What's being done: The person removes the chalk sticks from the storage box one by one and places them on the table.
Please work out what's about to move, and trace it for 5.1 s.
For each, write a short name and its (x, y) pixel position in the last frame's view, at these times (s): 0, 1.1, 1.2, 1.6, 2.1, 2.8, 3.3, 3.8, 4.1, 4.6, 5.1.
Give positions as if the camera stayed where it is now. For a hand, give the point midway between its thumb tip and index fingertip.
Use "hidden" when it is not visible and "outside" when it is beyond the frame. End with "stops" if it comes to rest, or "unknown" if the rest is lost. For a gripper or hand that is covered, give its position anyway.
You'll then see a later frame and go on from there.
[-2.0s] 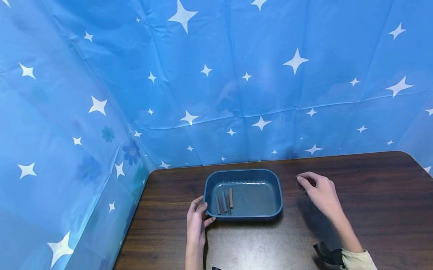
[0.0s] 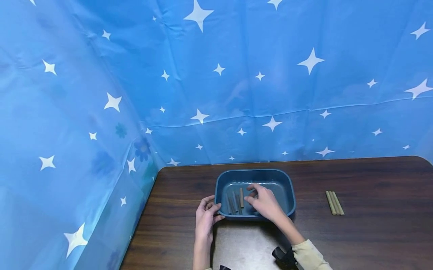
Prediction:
tan chalk stick: (242, 197) (242, 195) (241, 195) (241, 194) (239, 194) (234, 197) (238, 194) (248, 188) (256, 184) (270, 182) (286, 180)
right hand: (239, 189) (233, 188) (233, 188) (232, 188) (230, 192) (228, 191) (231, 187) (240, 179) (248, 176) (261, 173) (275, 171)

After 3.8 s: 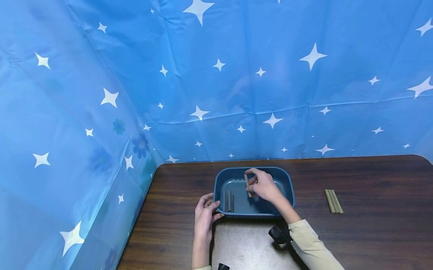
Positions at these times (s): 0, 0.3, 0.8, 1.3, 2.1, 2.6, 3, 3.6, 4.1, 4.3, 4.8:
tan chalk stick: (248, 186) (256, 182) (270, 180) (285, 178) (311, 182) (324, 185) (330, 189) (339, 196) (340, 200) stops
right hand: (239, 177) (247, 174) (260, 171) (275, 169) (300, 175) (312, 178) (319, 183) (327, 188) (328, 190) (329, 190) (333, 183)

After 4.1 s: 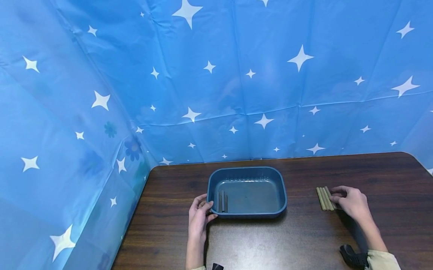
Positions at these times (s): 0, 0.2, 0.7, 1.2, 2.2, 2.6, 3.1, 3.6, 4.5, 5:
right hand: (320, 188) (321, 188) (323, 181) (313, 177) (265, 177) (247, 181) (229, 186) (217, 187) (217, 190) (217, 194)

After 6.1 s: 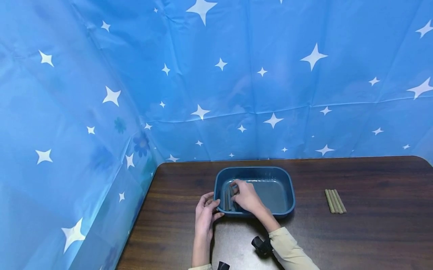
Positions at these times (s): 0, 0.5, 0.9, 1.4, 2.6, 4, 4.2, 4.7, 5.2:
dark gray chalk stick: (233, 195) (261, 183) (289, 179) (311, 183) (340, 192) (344, 200) stops
right hand: (226, 187) (252, 173) (277, 169) (297, 173) (326, 183) (333, 184) (328, 182) (301, 178) (265, 180)

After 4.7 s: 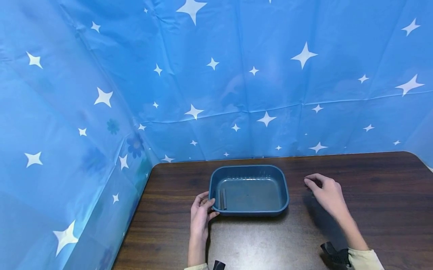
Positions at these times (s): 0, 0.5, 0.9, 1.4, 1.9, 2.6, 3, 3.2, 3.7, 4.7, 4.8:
blue-gray chalk stick: (223, 200) (223, 200) (223, 200) (223, 200) (223, 200) (221, 199) (221, 199) (221, 198) (224, 197) (265, 181) (268, 181)
right hand: (294, 176) (259, 178) (241, 183) (226, 188) (219, 190) (216, 190) (217, 191) (217, 190) (221, 186) (256, 169) (259, 169)

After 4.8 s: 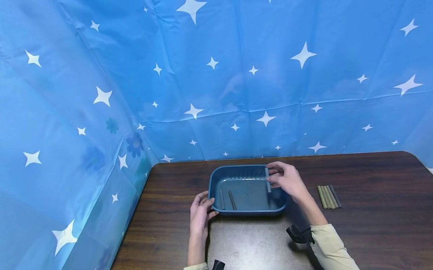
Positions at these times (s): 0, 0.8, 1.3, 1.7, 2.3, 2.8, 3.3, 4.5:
blue-gray chalk stick: (268, 180) (288, 179) (296, 179) (306, 179) (322, 183) (331, 186) (340, 192) (339, 196)
right hand: (259, 168) (278, 168) (285, 168) (294, 168) (309, 172) (318, 176) (326, 183) (325, 179)

